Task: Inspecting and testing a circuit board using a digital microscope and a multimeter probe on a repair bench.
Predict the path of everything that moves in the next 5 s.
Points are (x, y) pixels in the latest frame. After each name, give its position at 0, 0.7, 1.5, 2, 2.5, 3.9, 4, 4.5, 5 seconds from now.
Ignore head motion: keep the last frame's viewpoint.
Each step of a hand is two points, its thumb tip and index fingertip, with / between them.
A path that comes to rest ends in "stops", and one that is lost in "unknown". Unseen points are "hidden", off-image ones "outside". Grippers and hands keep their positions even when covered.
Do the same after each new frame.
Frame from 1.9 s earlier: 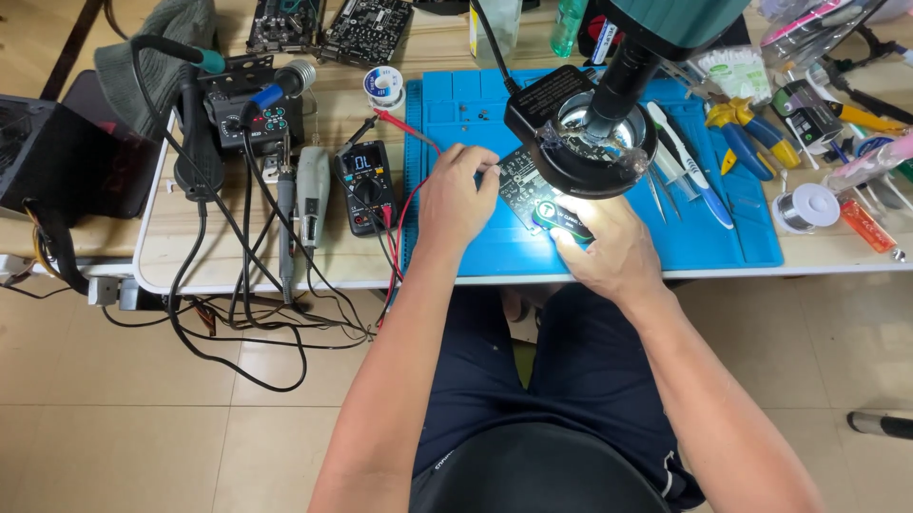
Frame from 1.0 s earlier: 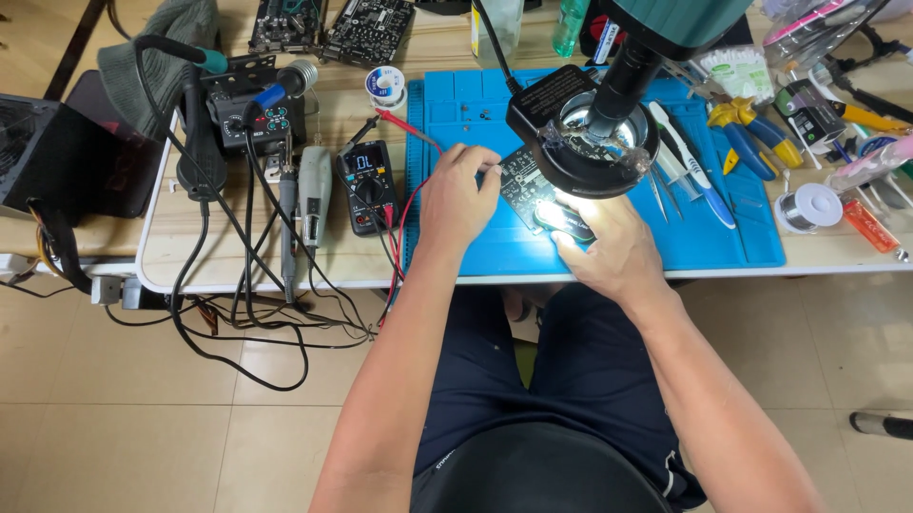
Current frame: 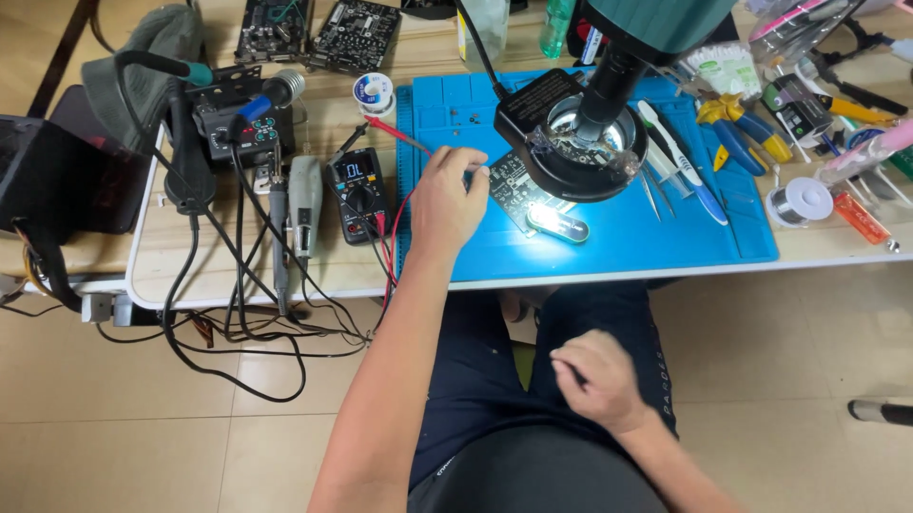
right hand: (558, 360)/(554, 356) (526, 342)/(526, 340) (532, 340)/(531, 344) (527, 341)/(524, 339) (530, 335)/(521, 332) (521, 344)/(518, 331) (517, 344)/(515, 332) (515, 344)/(523, 343) (507, 344)/(507, 343)

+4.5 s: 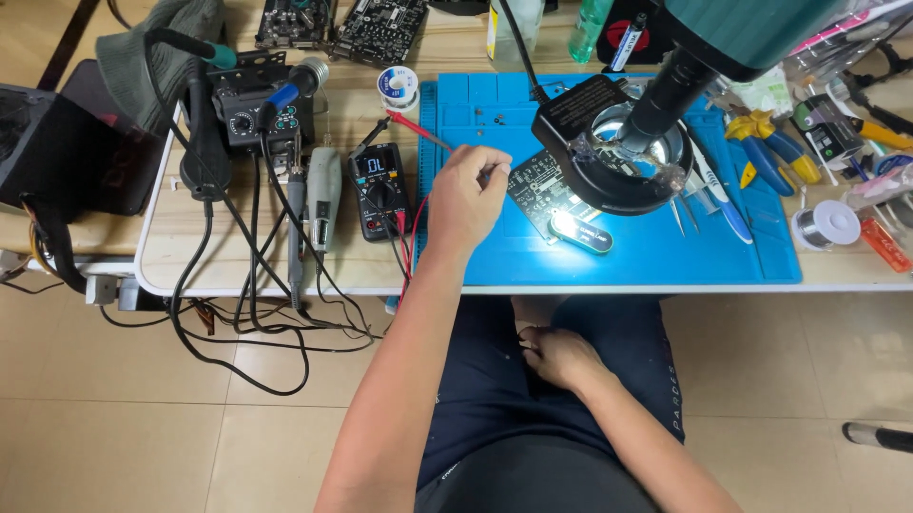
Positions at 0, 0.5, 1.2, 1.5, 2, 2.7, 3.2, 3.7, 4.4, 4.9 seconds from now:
right hand: (524, 351)/(531, 350) (521, 352)/(520, 351) (571, 235)/(593, 209) (566, 239)/(585, 215) (568, 237)/(584, 212) (569, 237)/(585, 213) (570, 237)/(587, 215) (569, 238)/(586, 216) (572, 236)/(586, 217) (582, 229)/(591, 212)

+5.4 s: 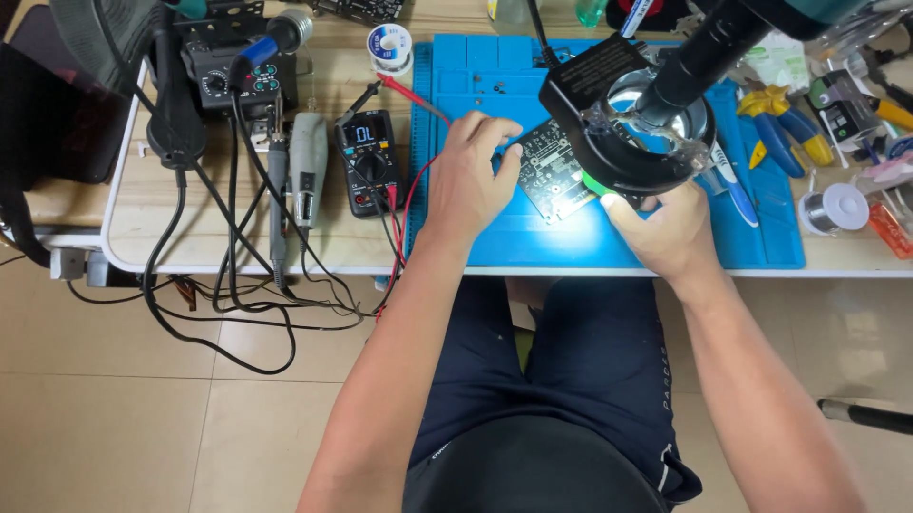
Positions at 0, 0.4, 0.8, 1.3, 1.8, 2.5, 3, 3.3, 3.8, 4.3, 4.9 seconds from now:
small green oval UV curing lamp: (611, 190) (623, 193) (639, 198) (634, 200) hidden hidden (626, 201) (619, 199) (616, 198) stops
left hand: (517, 148)/(521, 134) (525, 155)/(516, 135) (523, 163)/(513, 143) (521, 164)/(512, 145) (524, 170)/(514, 146) (529, 163)/(523, 136) (529, 162)/(523, 135) (530, 162)/(524, 134) (530, 162)/(523, 136) (526, 168)/(519, 143) (526, 171)/(519, 146)
right hand: (623, 201)/(639, 209) (637, 198)/(650, 209) (634, 203)/(643, 213) (633, 206)/(646, 217) (631, 186)/(644, 203) (631, 193)/(643, 202) (635, 202)/(649, 216) (625, 204)/(650, 219) (621, 204)/(650, 223) (604, 201)/(618, 201) (597, 201)/(608, 198)

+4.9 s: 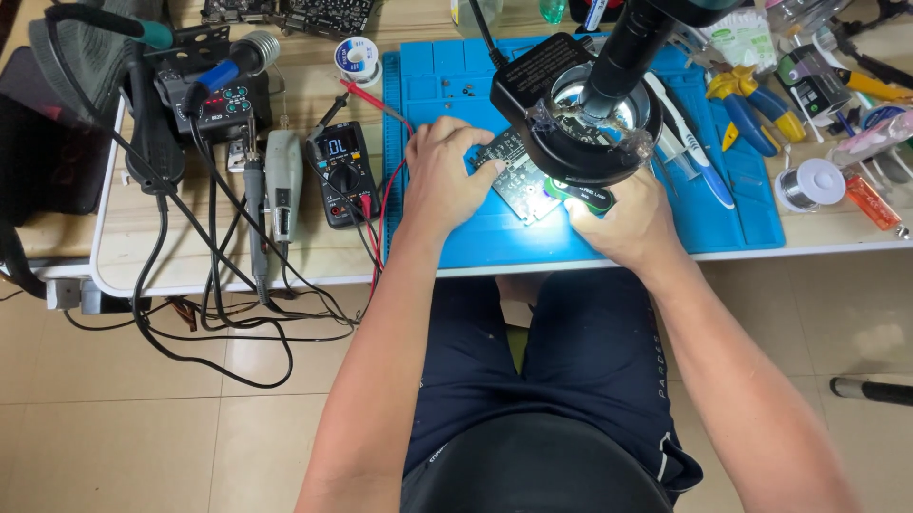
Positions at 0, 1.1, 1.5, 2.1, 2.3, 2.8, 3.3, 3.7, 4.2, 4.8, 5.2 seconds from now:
left hand: (499, 169)/(491, 145) (498, 166)/(492, 141) (498, 164)/(491, 140) (470, 137)/(483, 133) (466, 129)/(479, 126) (457, 121)/(471, 125) (452, 122)/(474, 132) (466, 124)/(478, 141) stops
right hand: (568, 193)/(579, 189) (571, 196)/(576, 189) (562, 205)/(598, 192) (507, 353)/(506, 343) (510, 336)/(507, 330) (501, 318)/(499, 307) (500, 304)/(499, 292) (505, 307)/(499, 291) (510, 318)/(501, 302) (513, 317)/(507, 303) (506, 318)/(497, 303)

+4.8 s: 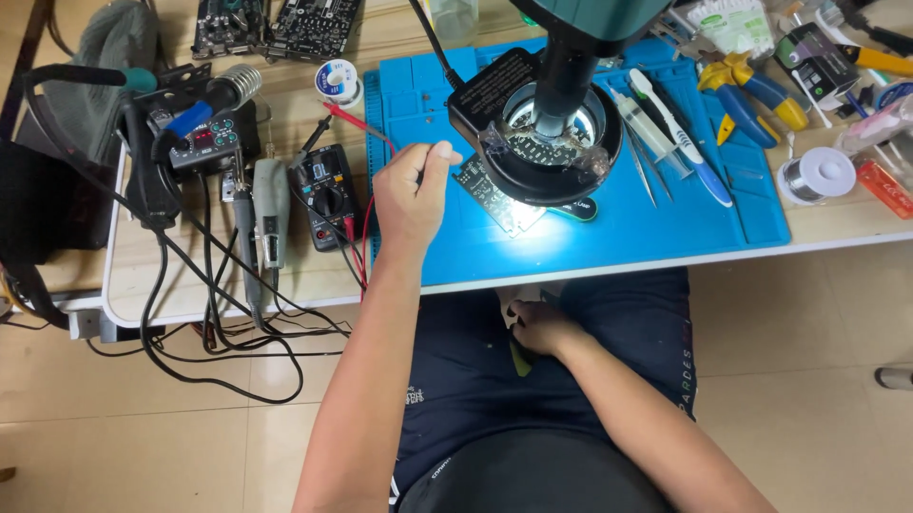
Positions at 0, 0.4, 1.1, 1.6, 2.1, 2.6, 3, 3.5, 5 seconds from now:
left hand: (442, 142)/(460, 155) (440, 142)/(457, 157) (433, 137)/(455, 149) (432, 137)/(453, 149) (430, 140)/(453, 151) (434, 139)/(456, 152) (433, 139)/(455, 152) (475, 181)/(492, 164) (488, 203)/(501, 190)
right hand: (516, 324)/(512, 309) (511, 325)/(502, 309) (510, 328)/(505, 313) (516, 329)/(506, 314) (561, 286)/(550, 287) (618, 153)/(604, 178) (618, 147)/(603, 174) (579, 178)/(593, 203) (582, 185)/(601, 208)

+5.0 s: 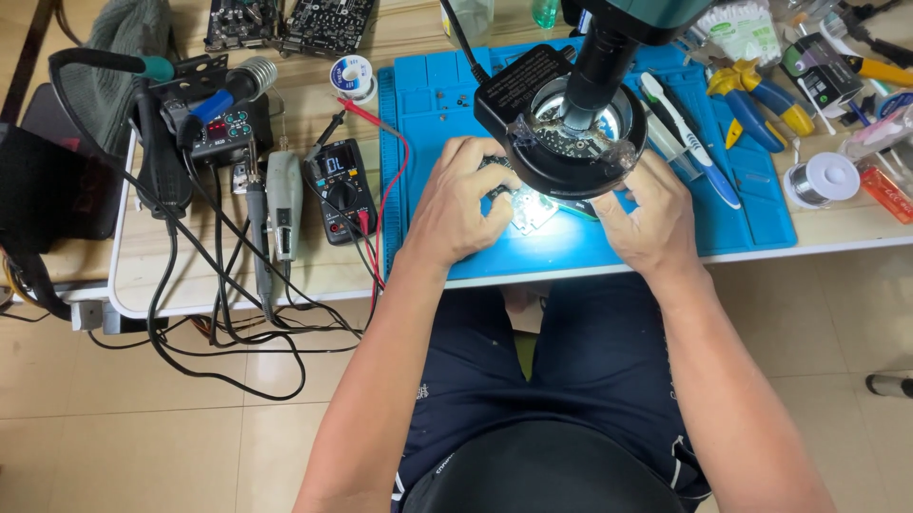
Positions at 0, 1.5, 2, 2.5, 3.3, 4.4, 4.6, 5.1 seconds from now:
left hand: (502, 199)/(514, 187) (482, 157)/(482, 153) stops
right hand: (597, 182)/(615, 205) (576, 200)/(589, 186) (588, 194)/(590, 182) (582, 200)/(589, 184) stops

